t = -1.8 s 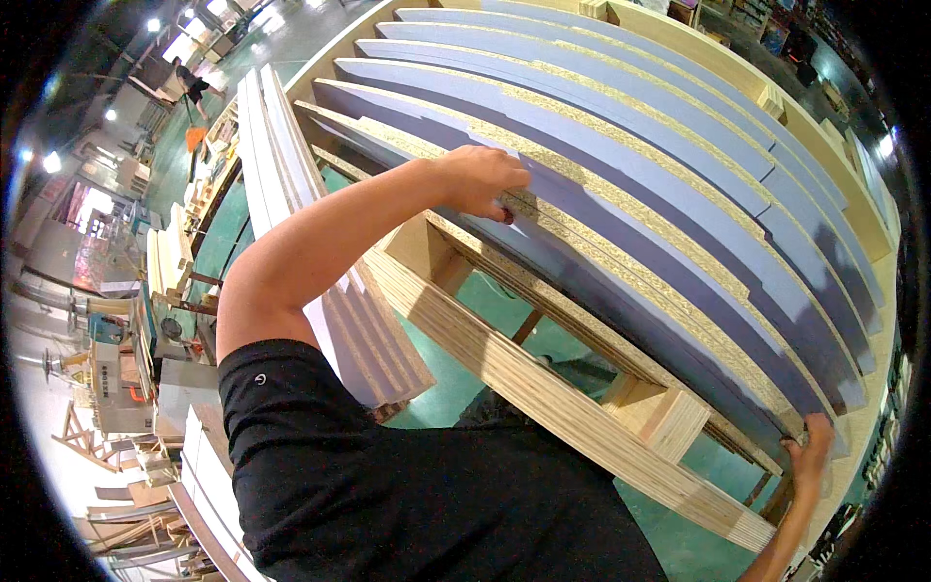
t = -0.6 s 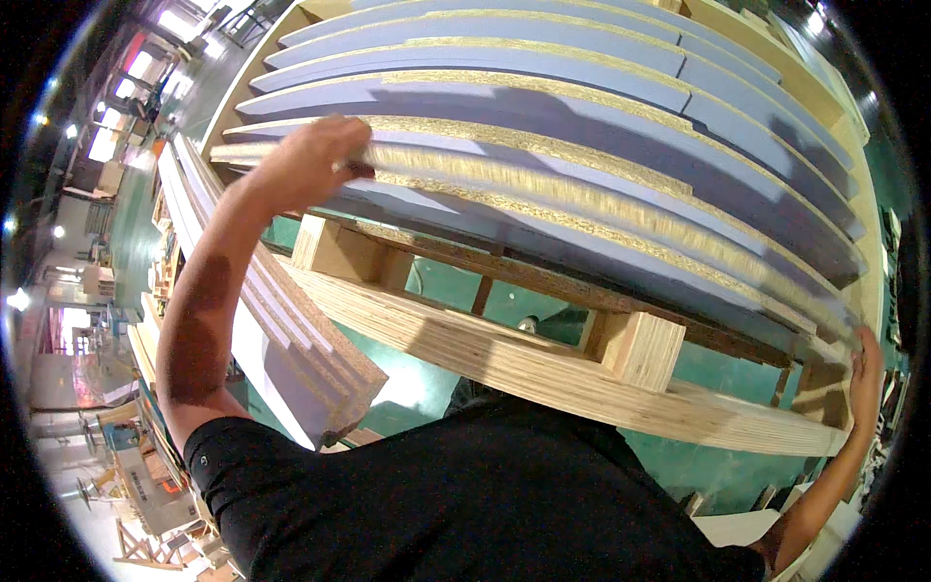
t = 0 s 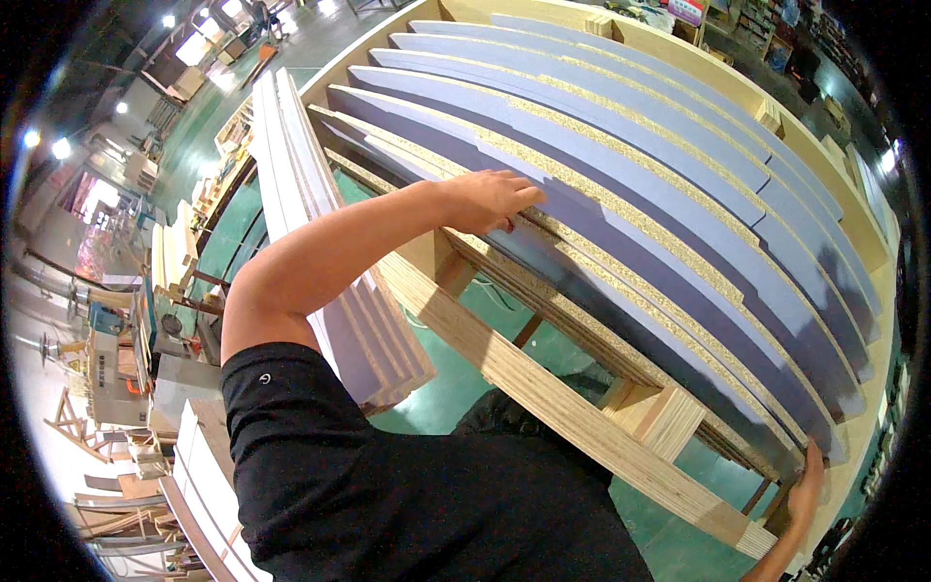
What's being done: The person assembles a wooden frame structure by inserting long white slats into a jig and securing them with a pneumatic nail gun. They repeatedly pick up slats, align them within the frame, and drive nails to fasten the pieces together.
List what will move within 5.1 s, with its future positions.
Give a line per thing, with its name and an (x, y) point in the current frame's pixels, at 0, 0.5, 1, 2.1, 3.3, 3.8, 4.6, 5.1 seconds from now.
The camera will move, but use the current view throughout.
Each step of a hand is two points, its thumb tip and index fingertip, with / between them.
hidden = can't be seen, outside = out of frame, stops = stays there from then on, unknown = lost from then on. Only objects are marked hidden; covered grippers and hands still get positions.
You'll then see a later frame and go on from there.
long white chipboard slat: (611, 262) (606, 255) (676, 332) (609, 261) (588, 252) (635, 165) (629, 199) (602, 180)
left hand: (509, 227)/(528, 204) (507, 214)/(518, 192) (522, 211)/(560, 199) (498, 223)/(518, 203) (487, 209)/(508, 191) (520, 127)/(545, 108) (514, 165)/(538, 144) (476, 145)/(495, 128)
right hand: (807, 477)/(811, 440) (802, 467)/(811, 436) (794, 494)/(808, 478) (783, 455)/(801, 429) (714, 374)/(730, 340) (766, 316)/(781, 285) (742, 308)/(752, 279) (743, 310)/(754, 282)

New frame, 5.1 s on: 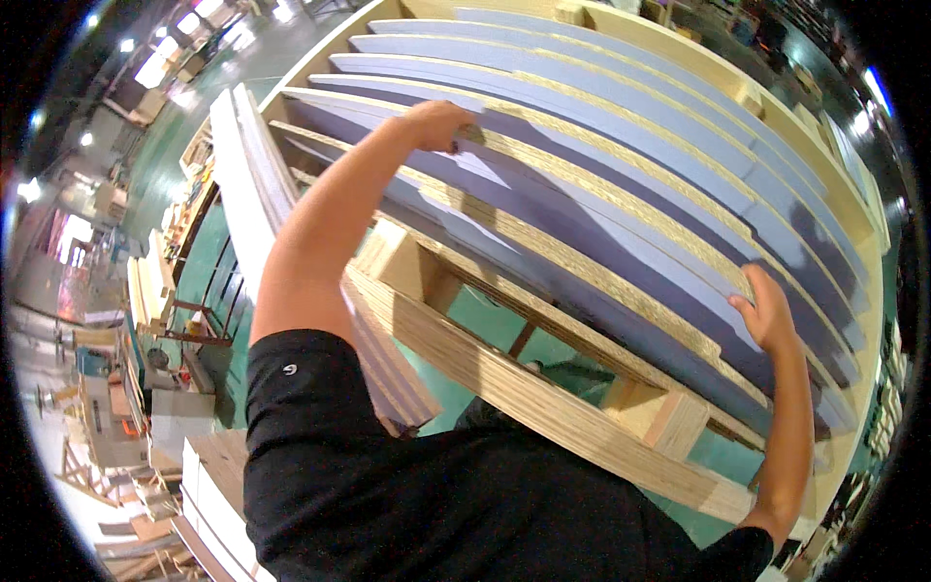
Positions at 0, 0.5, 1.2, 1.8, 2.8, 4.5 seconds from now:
long white chipboard slat: (589, 182) (583, 186) (612, 189) (611, 190) (572, 181) (572, 181)
stack of white chipboard slats: (269, 226) (269, 226) (269, 226) (269, 226) (289, 288) (239, 253)
left hand: (452, 152)/(471, 133) (463, 155)/(475, 135) (407, 151)/(410, 128) (405, 150)/(419, 122) (318, 78)/(311, 38) (236, 230)/(252, 256)
right hand: (738, 302)/(748, 274) (745, 299)/(754, 271) (712, 287)/(726, 263) (716, 287)/(728, 257) (386, 457)/(339, 406) (319, 428)/(315, 402)

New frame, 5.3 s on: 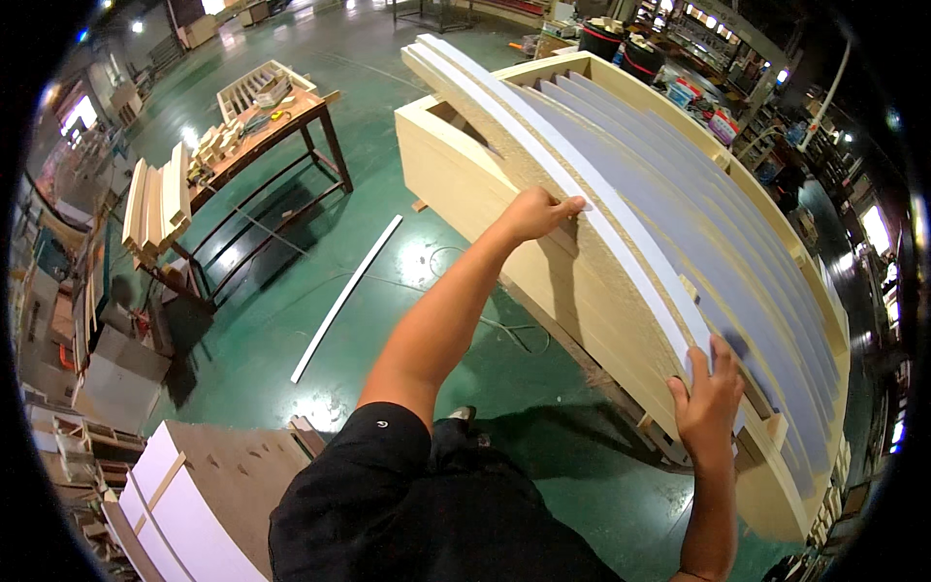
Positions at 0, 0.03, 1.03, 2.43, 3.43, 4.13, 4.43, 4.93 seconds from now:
stack of white chipboard slats: (589, 204) (589, 203) hidden (549, 184) stops
short white slat piece: (319, 336) (319, 336) (330, 342) (305, 292) (274, 365) (276, 326) (278, 264) (286, 247)
short white slat piece: (372, 253) (372, 253) (372, 253) (372, 253) (340, 282) (348, 272) (324, 276) (323, 245)
left hand: (583, 198)/(559, 223) (583, 199)/(557, 223) (330, 354)/(322, 347) (314, 280)/(307, 279) (278, 353)/(276, 355) (284, 330)/(273, 329) (296, 300)/(289, 278) (293, 299)/(284, 264)
right hand: (678, 385)/(697, 352) (679, 383)/(698, 350) (373, 394)/(377, 393) (383, 332)/(386, 322) (331, 309)/(340, 300) (347, 282)/(356, 281) (327, 276)/(327, 287) (299, 239)/(305, 248)

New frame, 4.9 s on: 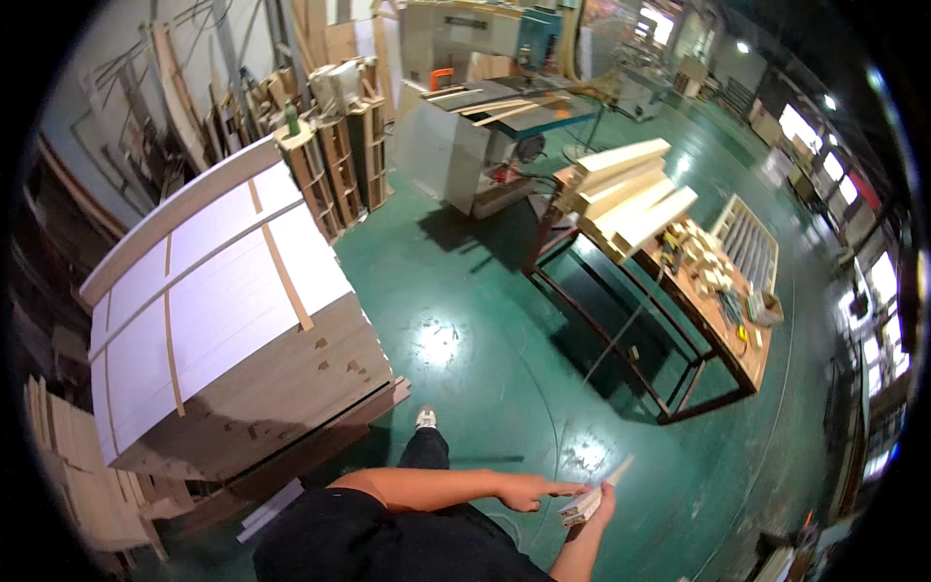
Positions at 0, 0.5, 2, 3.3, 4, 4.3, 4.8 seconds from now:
short white slat piece: (596, 492) (613, 172) hidden hidden hidden hidden hidden
short white slat piece: (601, 495) (639, 198) hidden hidden hidden hidden hidden
long white chipboard slat: (196, 269) (196, 269) (196, 269) (148, 336) hidden hidden hidden
left hand: (530, 501)/(576, 487) (350, 443)/(347, 441) (466, 345)/(466, 353) (487, 408)/(486, 413) outside unknown
right hand: (609, 481)/(597, 485) (573, 245)/(604, 222) (416, 157)/(410, 154) (272, 244)/(244, 245) (307, 577)/(302, 568) outside unknown

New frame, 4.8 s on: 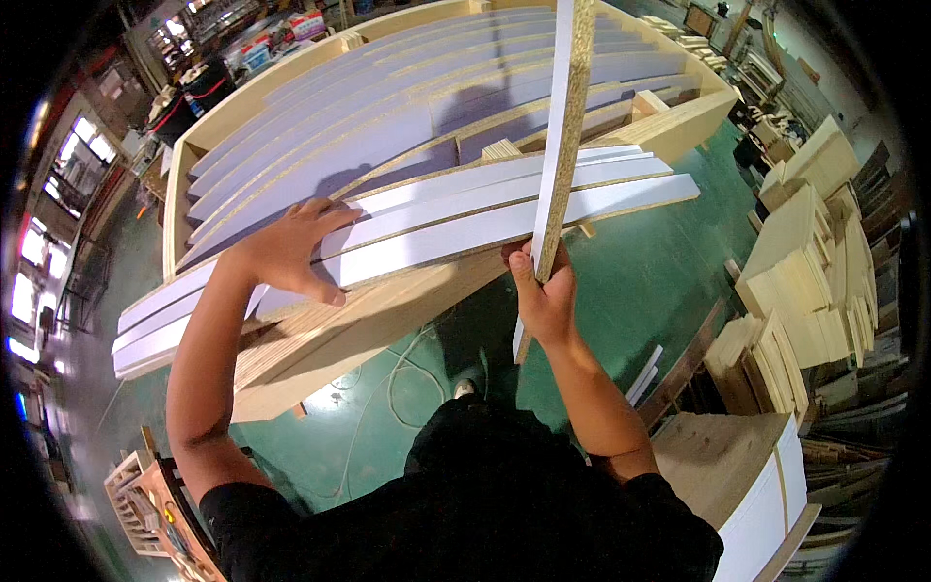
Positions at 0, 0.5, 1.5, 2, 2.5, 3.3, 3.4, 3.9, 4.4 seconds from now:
stack of white chipboard slats: (415, 226) (428, 227) (417, 232) (414, 234) (382, 244) (331, 268) (330, 268) (329, 269) (356, 256)
long white chipboard slat: (564, 124) (553, 121) (631, 119) (644, 120) (631, 154) (631, 172) (631, 170) (635, 164) (622, 193)
long white chipboard slat: hidden hidden hidden hidden (385, 185) (315, 221) (316, 217) (321, 227) (316, 209)
left hand: (331, 308)/(351, 211) (318, 304)/(344, 209) (306, 277)/(322, 215) (322, 254)/(318, 213) (316, 213)/(335, 195) (337, 230)/(361, 202) (335, 228)/(359, 198) (328, 249)/(351, 224) (337, 299)/(355, 233)
right hand: (516, 260)/(523, 256) (507, 243)/(507, 249) (511, 250)/(507, 258) (519, 248)/(516, 258) (524, 245)/(524, 250) (544, 228)/(545, 226) (544, 229)/(545, 225) (545, 227)/(549, 224) (539, 233)/(545, 229)

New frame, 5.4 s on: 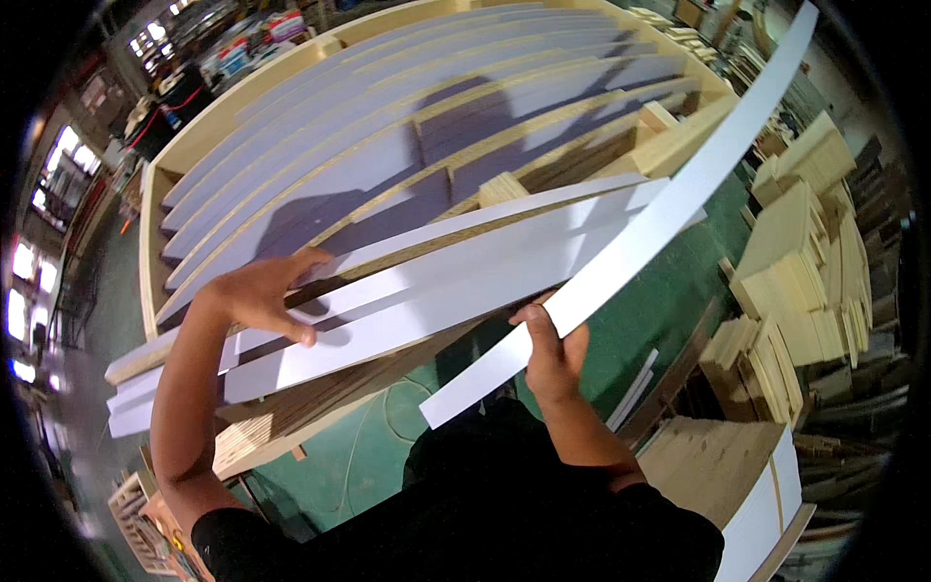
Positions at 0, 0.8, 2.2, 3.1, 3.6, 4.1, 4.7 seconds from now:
stack of white chipboard slats: (422, 291) (393, 297) (402, 239) (402, 239) (402, 239) (402, 239) hidden
long white chipboard slat: (669, 211) (627, 220) (762, 228) (846, 305) (837, 196) (753, 133) (735, 97)
long white chipboard slat: (407, 244) (375, 252) outside (884, 245) (807, 160) (753, 127) (731, 98)
left hand: (317, 351)/(323, 259) (331, 352)/(331, 262) (157, 80)/(153, 102) (893, 267)/(869, 232) (811, 205)/(806, 199) (764, 187)/(768, 195) (748, 141)/(756, 150)
right hand: (533, 310)/(531, 312) (536, 286)/(534, 290) (633, 335)/(633, 334) (772, 370)/(766, 363) (796, 283)/(790, 277) (776, 247)/(773, 249) (764, 182)/(762, 188)

